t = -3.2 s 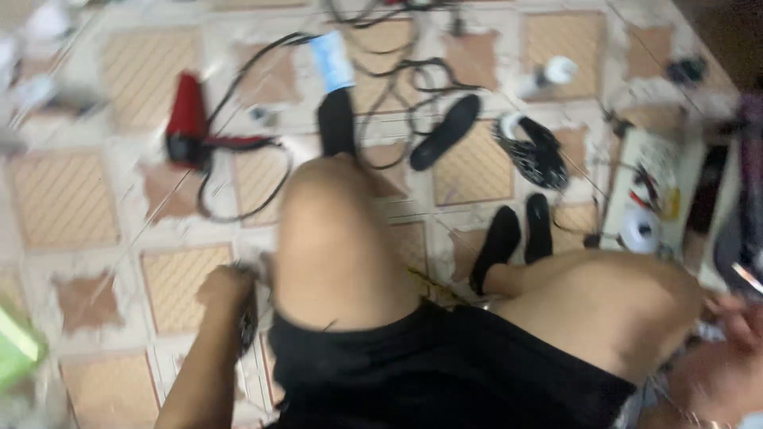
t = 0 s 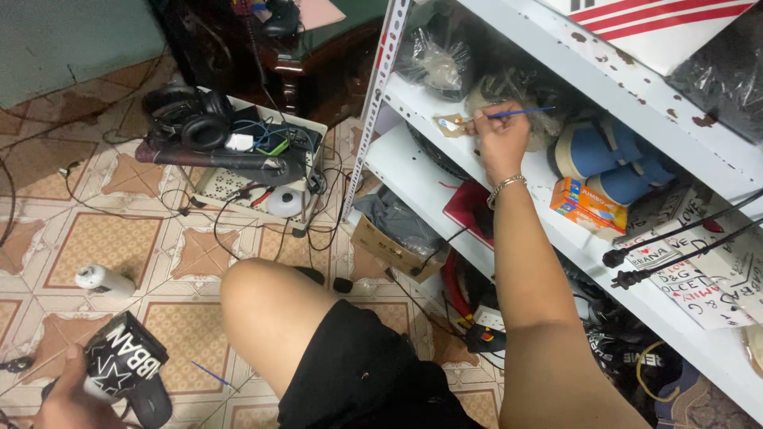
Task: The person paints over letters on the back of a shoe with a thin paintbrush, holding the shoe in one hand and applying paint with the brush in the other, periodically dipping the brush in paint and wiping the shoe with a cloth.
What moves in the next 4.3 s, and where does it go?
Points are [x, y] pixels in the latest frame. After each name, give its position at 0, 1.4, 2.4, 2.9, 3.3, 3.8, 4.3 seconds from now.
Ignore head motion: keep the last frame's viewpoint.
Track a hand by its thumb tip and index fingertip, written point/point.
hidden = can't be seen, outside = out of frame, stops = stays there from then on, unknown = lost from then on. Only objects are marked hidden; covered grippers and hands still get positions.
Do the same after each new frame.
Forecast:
thin blue paintbrush: [507, 114] [134, 257] [130, 265] [135, 261] [138, 258] [144, 253] [146, 250]
right hand: [477, 114]/[487, 112] [103, 286]/[129, 267] [92, 297]/[114, 278] [99, 289]/[118, 271] [101, 286]/[119, 268] [105, 279]/[129, 265] [109, 274]/[134, 259]

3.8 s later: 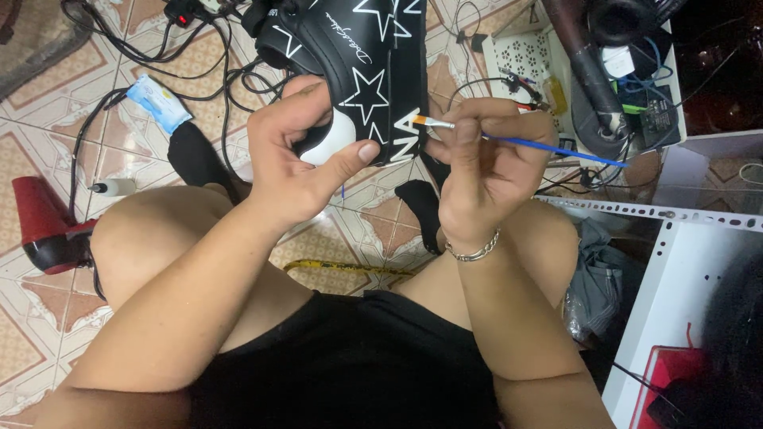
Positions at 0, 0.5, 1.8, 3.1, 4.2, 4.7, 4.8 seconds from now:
right hand: [469, 121]/[491, 130] [475, 122]/[498, 129] [468, 126]/[488, 129] [468, 121]/[487, 127] [482, 122]/[501, 118] stops

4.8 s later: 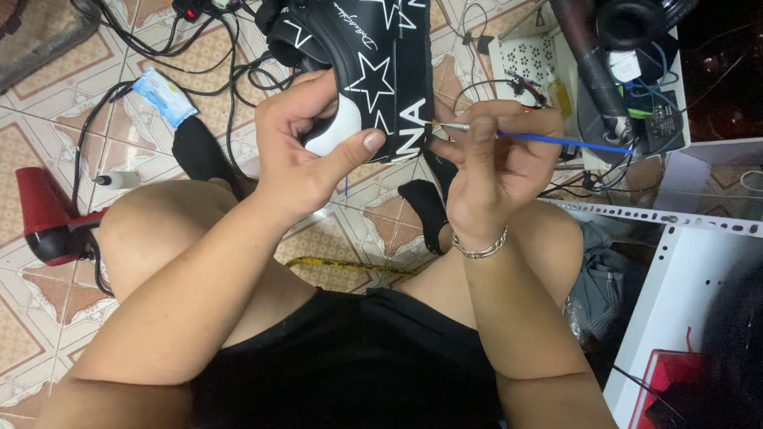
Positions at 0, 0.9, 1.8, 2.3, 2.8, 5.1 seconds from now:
black sneaker with white stars and lettering: [364, 66] [374, 68] [337, 106] [363, 121] [373, 126] hidden
thin blue paintbrush: [527, 137] outside outside outside [727, 189] outside
left hand: [379, 139]/[368, 80] [330, 59]/[345, 58] [322, 89]/[324, 98] [346, 92]/[343, 100] [371, 88]/[371, 99] unknown
right hand: [485, 122]/[505, 121] outside outside outside [722, 169]/[719, 175] outside

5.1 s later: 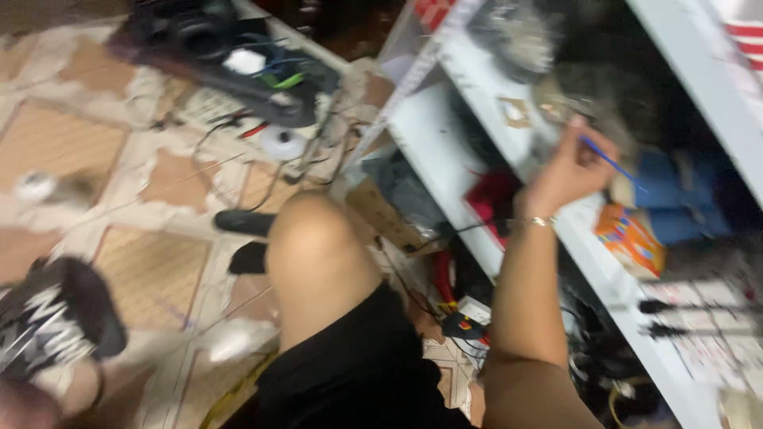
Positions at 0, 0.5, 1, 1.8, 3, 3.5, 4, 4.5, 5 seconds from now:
black sneaker with white stars and lettering: hidden [68, 283] outside outside outside outside outside stops
thin blue paintbrush: [602, 155] [246, 109] [112, 230] [103, 245] [93, 250] [94, 249] [100, 245] [98, 249] [107, 242]
right hand: [575, 121]/[580, 134] [222, 109]/[243, 117] [81, 239]/[98, 229] [64, 271]/[96, 252] [55, 274]/[90, 255] [54, 274]/[85, 254] [63, 269]/[96, 251] [64, 272]/[91, 255] [72, 262]/[101, 249]

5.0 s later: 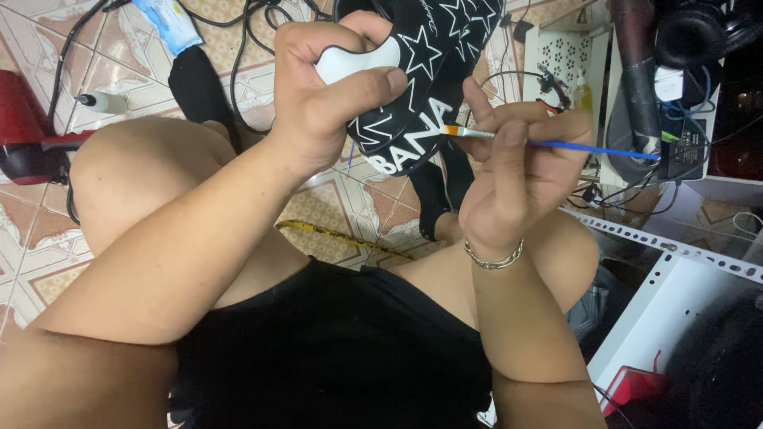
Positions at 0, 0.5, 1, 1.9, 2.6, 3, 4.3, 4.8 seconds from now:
black sneaker with white stars and lettering: [417, 72] [419, 73] [256, 22] outside outside [9, 74] outside outside
thin blue paintbrush: [548, 144] [550, 146] [561, 103] [426, 126] hidden hidden [594, 44] [558, 55]
light blue wet-wipe packet: [168, 24] [168, 24] [168, 24] [168, 24] outside outside outside outside
left hand: [390, 86]/[364, 95] [389, 86]/[362, 99] [297, 9]/outside outside unknown
right hand: [513, 123]/[528, 136] [510, 126]/[528, 139] [533, 71]/[549, 82] [433, 128]/[423, 120] [258, 1]/[257, 2] [271, 21]/[269, 22] outside outside

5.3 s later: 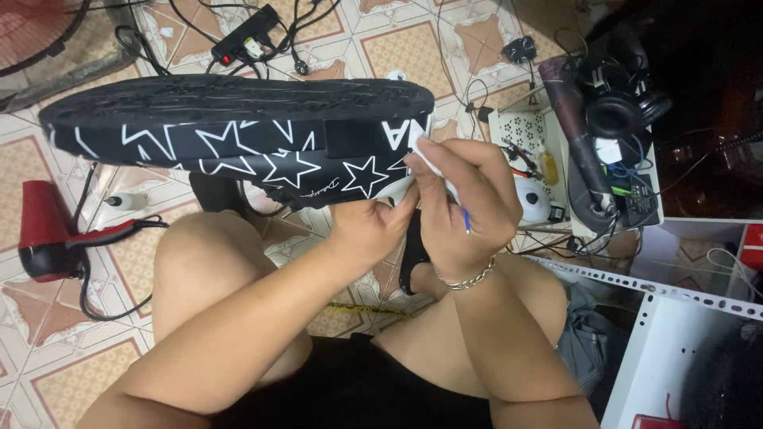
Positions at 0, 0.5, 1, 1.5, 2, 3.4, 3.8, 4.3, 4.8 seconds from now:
black sneaker with white stars and lettering: [250, 137] [216, 153] [262, 115] [272, 128] [255, 138] [258, 123] [262, 125] [245, 118] [257, 114]
thin blue paintbrush: [465, 217] [442, 203] [503, 185] [488, 196] [440, 204] [472, 189] [443, 194] [423, 169] [428, 176]
white wipe cloth: [429, 161] [414, 148] [452, 144] [440, 143] [403, 139] [436, 146] [404, 128] [418, 119] [400, 126]
left hand: [416, 182]/[407, 159] [400, 173]/[394, 152] [368, 142]/[363, 143] [393, 161]/[387, 156] [399, 184]/[391, 176] [385, 163]/[378, 162] [391, 174]/[387, 169] [394, 183]/[385, 178] [391, 179]/[385, 170]
right hand: [410, 154]/[427, 141] [415, 146]/[420, 135] [460, 144]/[468, 131] [433, 156]/[458, 151] [398, 154]/[403, 132] [425, 148]/[430, 145] [414, 138]/[411, 123] [411, 125]/[395, 110] [404, 143]/[396, 132]

